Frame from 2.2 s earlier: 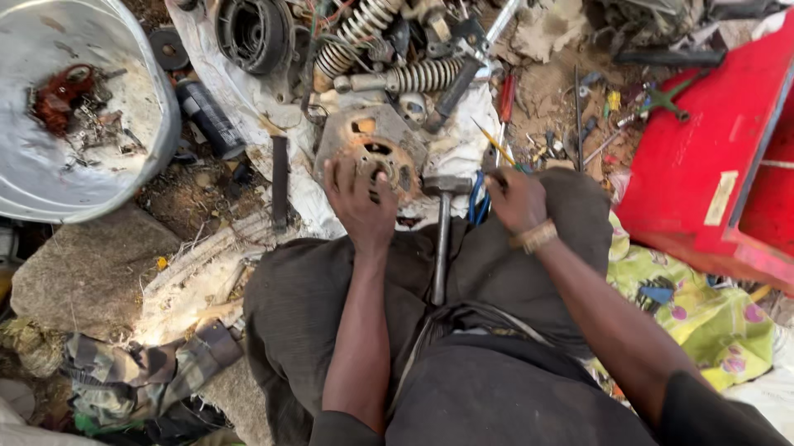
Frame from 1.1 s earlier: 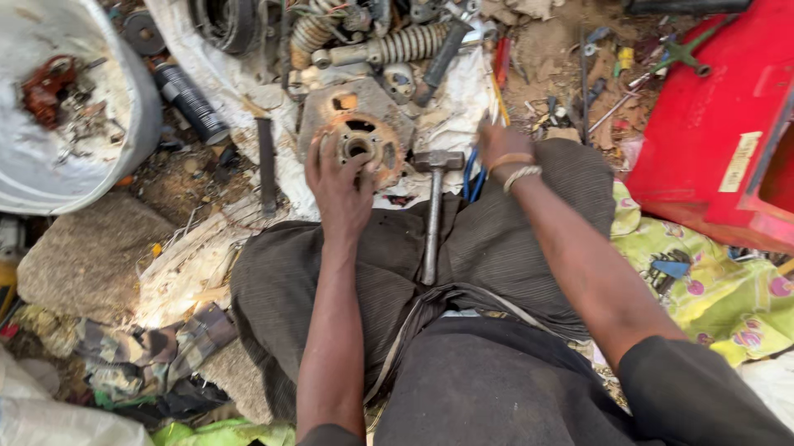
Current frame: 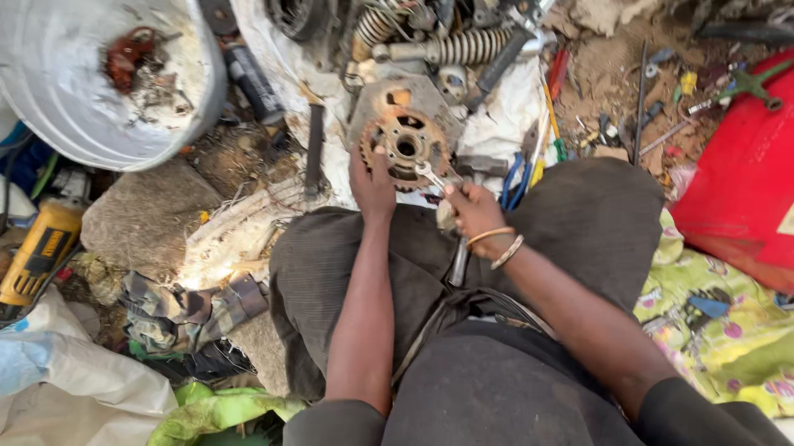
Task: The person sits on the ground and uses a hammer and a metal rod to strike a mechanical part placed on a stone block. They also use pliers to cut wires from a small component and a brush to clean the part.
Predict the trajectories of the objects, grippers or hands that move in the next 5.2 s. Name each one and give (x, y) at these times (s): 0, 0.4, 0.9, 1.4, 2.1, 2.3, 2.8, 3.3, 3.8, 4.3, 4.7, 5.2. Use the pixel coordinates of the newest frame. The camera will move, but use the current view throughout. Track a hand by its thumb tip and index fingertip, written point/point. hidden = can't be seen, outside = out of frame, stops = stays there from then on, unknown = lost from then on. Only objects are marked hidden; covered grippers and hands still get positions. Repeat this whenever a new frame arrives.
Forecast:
small silver wrench: (435, 180) (428, 193) (453, 167) (480, 190) (446, 192) (441, 190) (449, 177) (459, 171) (458, 195) (453, 197) (431, 190) (426, 182)
left hand: (379, 151)/(366, 136) (384, 152)/(362, 140) (387, 151)/(360, 142) (391, 208)/(384, 204) (394, 166)/(370, 160) (393, 158)/(365, 155) (391, 163)/(378, 161) (432, 175)/(431, 158) (433, 165)/(430, 157) (428, 154)/(428, 147) (412, 142)/(419, 131) (412, 141)/(421, 135)
right hand: (455, 191)/(452, 199) (437, 196)/(432, 206) (469, 162)/(466, 158) (491, 197)/(483, 193) (449, 195)/(449, 189) (441, 192)/(439, 184) (451, 176)/(453, 164) (480, 167)/(478, 163) (467, 200)/(463, 199) (455, 200)/(453, 203) (432, 188)/(431, 192) (430, 184)/(428, 188)

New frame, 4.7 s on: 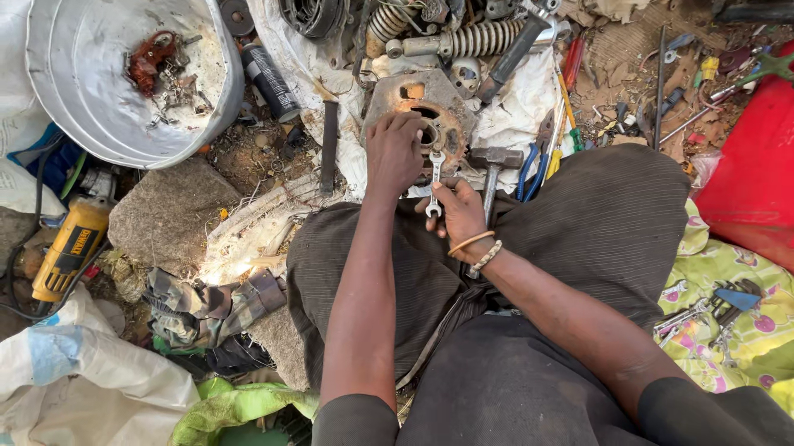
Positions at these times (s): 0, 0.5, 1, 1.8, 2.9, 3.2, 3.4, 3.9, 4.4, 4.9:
small silver wrench: (435, 183) (430, 175) (477, 131) (427, 176) (458, 177) (446, 175) (438, 174) (468, 145) (463, 168) (433, 171)
right hand: (437, 181)/(435, 185) (434, 177)/(433, 181) (498, 123)/(498, 122) (426, 173)/(423, 181) (464, 188)/(455, 199) (449, 182)/(438, 194) (438, 180)/(429, 190) (482, 134)/(478, 143) (476, 174)/(464, 191) (432, 176)/(421, 187)

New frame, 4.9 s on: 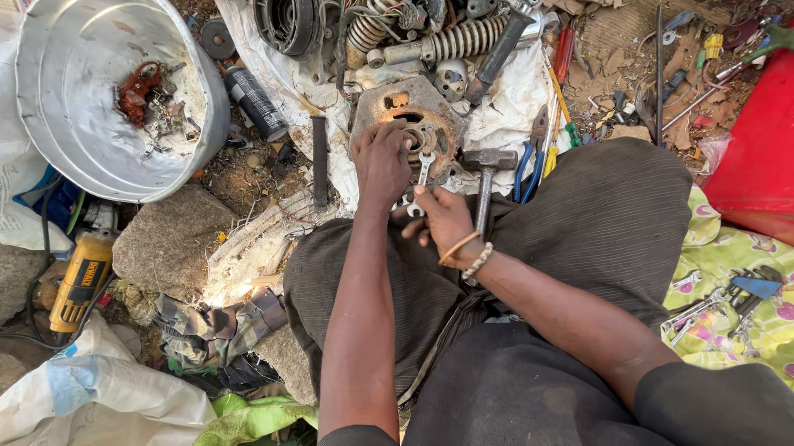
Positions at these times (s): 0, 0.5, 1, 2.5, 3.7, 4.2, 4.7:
small silver wrench: (421, 182) (452, 137) (463, 185) (451, 141) (513, 191) (515, 189) (503, 193)
left hand: (403, 145)/(408, 140) (403, 147)/(409, 140) (404, 147)/(410, 141) (401, 152)/(405, 144) (425, 156)/(430, 145) (435, 165)/(416, 153) (434, 161)/(416, 153)
right hand: (419, 187)/(410, 199) (472, 127)/(471, 126) (473, 198)/(469, 199) (470, 122)/(471, 128) (516, 185)/(510, 189) (516, 184)/(512, 190) (521, 186)/(517, 189)

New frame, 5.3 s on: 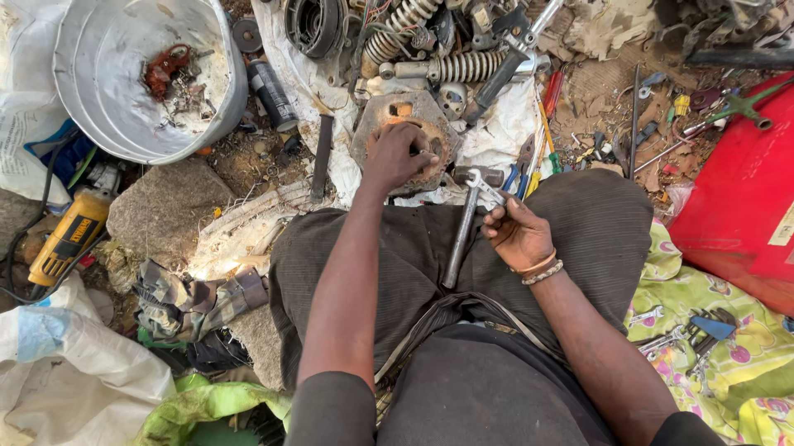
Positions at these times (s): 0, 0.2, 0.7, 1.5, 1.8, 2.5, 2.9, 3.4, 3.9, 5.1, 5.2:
small silver wrench: (488, 192) (483, 192) (496, 205) (423, 128) (425, 123) (435, 141) (430, 142) (430, 144) (423, 138) (442, 212) (453, 209)
small dark bolt: hidden hidden hidden hidden hidden hidden hidden hidden hidden (341, 289) (274, 330)
left hand: (434, 164)/(418, 150) (435, 158)/(432, 156) (366, 140)/(366, 153) (404, 164)/(395, 160) (405, 164)/(395, 160) (415, 165)/(413, 162) (415, 165)/(412, 159) (415, 169)/(410, 160) (414, 168)/(409, 161) (320, 270)/(323, 283) (249, 334)/(250, 337)
right hand: (514, 202)/(500, 195) (512, 202)/(499, 196) (505, 211)/(496, 202) (425, 137)/(424, 124) (428, 140)/(435, 137) (430, 154)/(432, 140) (435, 157)/(433, 146) (448, 157)/(430, 143) (450, 153)/(435, 141) (433, 210)/(429, 199) (445, 201)/(442, 193)

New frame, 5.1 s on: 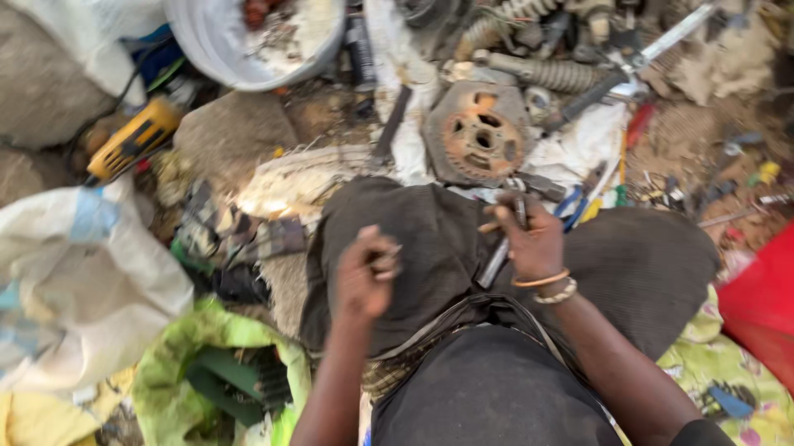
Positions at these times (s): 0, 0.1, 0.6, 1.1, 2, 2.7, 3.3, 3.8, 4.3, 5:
rusty sprocket with metal hub: (481, 141) (481, 141) (481, 141) (481, 141) (419, 134) (412, 133) (483, 131) (493, 141) stops
small silver wrench: (520, 211) (532, 208) (643, 161) (649, 156) (634, 171) stops
hammer with steel handle: (512, 232) (512, 232) (512, 232) (512, 232) (530, 217) (501, 212) (509, 214) (515, 216) (513, 217) (519, 222)
small dark bolt: (385, 259) (308, 280) hidden hidden hidden hidden hidden hidden hidden hidden
left hand: (369, 236)/(369, 248) (285, 277)/(286, 280) (212, 390)/(208, 385) (449, 166)/(416, 150) (401, 149)/(392, 130) (397, 136)/(379, 126) (507, 174)/(506, 165) (393, 159)/(394, 162) (360, 156)/(351, 143) (403, 223)/(413, 221)
right hand: (497, 207)/(496, 196) (509, 203)/(509, 195) (628, 160)/(626, 158) (636, 157)/(655, 146) (522, 205)/(526, 202) (490, 208)/(505, 181) (537, 143)/(509, 146) (548, 177)/(545, 177) (543, 205)/(537, 206) (533, 185)/(552, 184)

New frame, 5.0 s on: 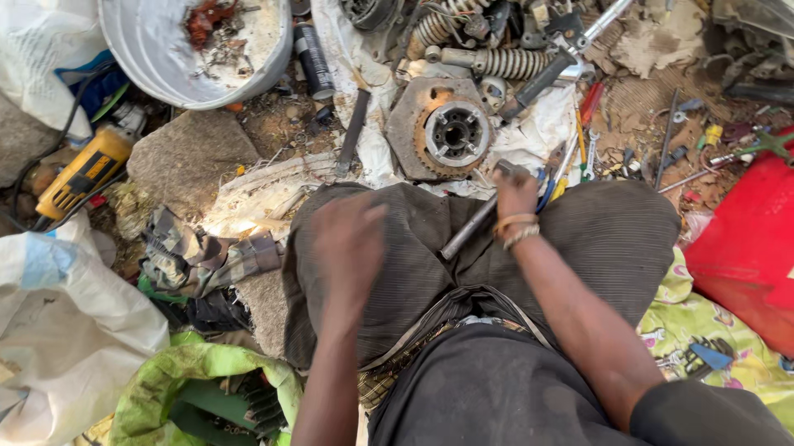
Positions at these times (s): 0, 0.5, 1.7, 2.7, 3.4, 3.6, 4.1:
rusty sprocket with metal hub: (453, 136) (446, 135) (405, 109) (434, 122) (441, 116) (446, 123) (445, 135)
hammer with steel handle: (484, 209) (490, 204) (494, 197) (455, 126) (503, 193) (502, 196) (503, 199)
left hand: (369, 223)/(379, 220) (431, 135)/(423, 127) (382, 105)/(372, 93) (412, 126)/(404, 106) (415, 127)/(432, 116) (420, 144)/(424, 131) (461, 140)/(404, 134)
right hand: (493, 172)/(510, 169) (475, 203)/(480, 208) (474, 202)/(479, 204) (444, 183)/(456, 169) (491, 204)/(488, 207) stops

